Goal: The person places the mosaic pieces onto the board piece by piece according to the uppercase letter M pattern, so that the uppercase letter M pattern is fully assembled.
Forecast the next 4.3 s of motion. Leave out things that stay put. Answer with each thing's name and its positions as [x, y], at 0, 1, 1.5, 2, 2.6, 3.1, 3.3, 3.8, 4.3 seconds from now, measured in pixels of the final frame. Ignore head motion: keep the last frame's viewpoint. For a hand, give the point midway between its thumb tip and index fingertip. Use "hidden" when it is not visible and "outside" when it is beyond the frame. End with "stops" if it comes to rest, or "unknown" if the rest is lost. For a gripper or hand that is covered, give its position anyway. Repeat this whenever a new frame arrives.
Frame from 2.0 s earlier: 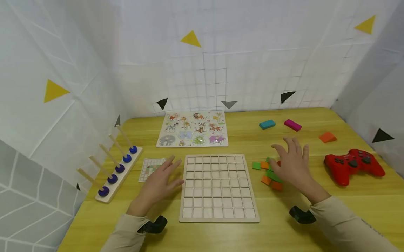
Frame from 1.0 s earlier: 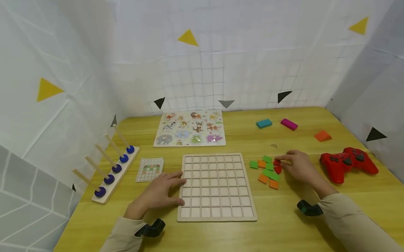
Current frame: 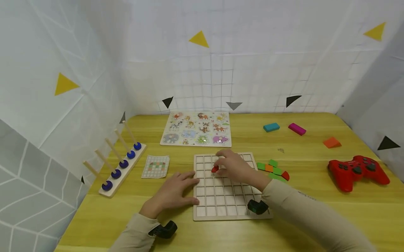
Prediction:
green square tile: [273, 163] [273, 163] [273, 163] [273, 163] [273, 163] [268, 160] [253, 165] [226, 169] [220, 171]
right hand: [221, 171] [213, 174] [213, 174] [272, 158] [278, 162] [274, 162] [259, 167] [232, 171] [226, 172]

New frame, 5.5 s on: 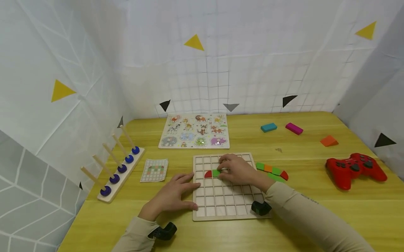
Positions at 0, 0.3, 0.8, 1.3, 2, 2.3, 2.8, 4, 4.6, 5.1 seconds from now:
orange square tile: [268, 168] [268, 168] [268, 168] [267, 167] [268, 164] [264, 163] [236, 169] [225, 172] stops
right hand: [222, 174] [222, 174] [263, 156] [271, 168] [271, 166] [267, 166] [241, 172] [231, 174] [224, 174] [233, 165]

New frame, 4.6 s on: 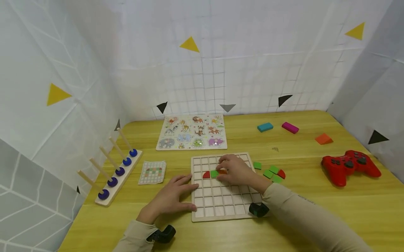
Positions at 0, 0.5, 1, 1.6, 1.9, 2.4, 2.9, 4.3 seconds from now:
green square tile: [258, 165] [258, 165] [258, 165] [256, 163] [242, 166] [232, 172] stops
right hand: [222, 174] [231, 165] [267, 165] [263, 166] [249, 169] [238, 173] [238, 173] [287, 173]

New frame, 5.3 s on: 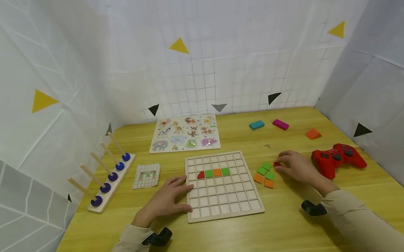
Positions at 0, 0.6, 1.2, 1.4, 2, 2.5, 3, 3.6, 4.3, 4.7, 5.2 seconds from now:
red quarter-circle tile: [276, 165] [248, 165] [235, 169] stops
green square tile: [267, 166] [267, 166] [267, 166] [267, 166] [267, 166] [267, 166] [267, 166] [267, 166] [246, 168] [217, 179] [203, 182]
right hand: [279, 166] [251, 166] [239, 170] [237, 171] [237, 171] [239, 172] [260, 160] [272, 166] [252, 169] [222, 181] [208, 183]

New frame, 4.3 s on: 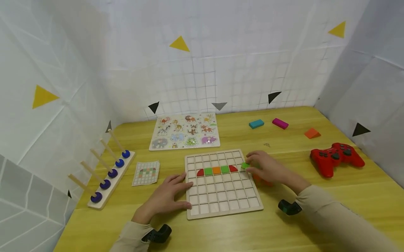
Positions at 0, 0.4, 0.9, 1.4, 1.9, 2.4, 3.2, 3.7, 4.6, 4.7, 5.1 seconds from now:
green square tile: [245, 166] [216, 177] [203, 180] stops
orange square tile: [258, 177] [258, 177] [258, 177] [258, 177] [258, 177] [258, 177] [258, 177] [254, 173] [221, 176] [219, 178] [214, 181]
right hand: [251, 168] [221, 179] [208, 180] [206, 180] [207, 181] [248, 165] [262, 171] [260, 174] [228, 178] [226, 179] [222, 182]

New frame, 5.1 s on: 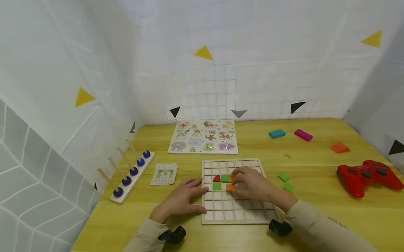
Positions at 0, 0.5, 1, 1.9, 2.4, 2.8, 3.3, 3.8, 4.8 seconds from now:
orange square tile: [230, 188] [227, 188] [220, 195] stops
green square tile: [284, 176] [284, 176] [284, 176] [284, 176] [284, 178] [288, 175] [275, 173] [261, 174] [235, 184]
right hand: [238, 189] [234, 191] [227, 197] [223, 197] [286, 176] [293, 175] [281, 176] [268, 178] [241, 184]

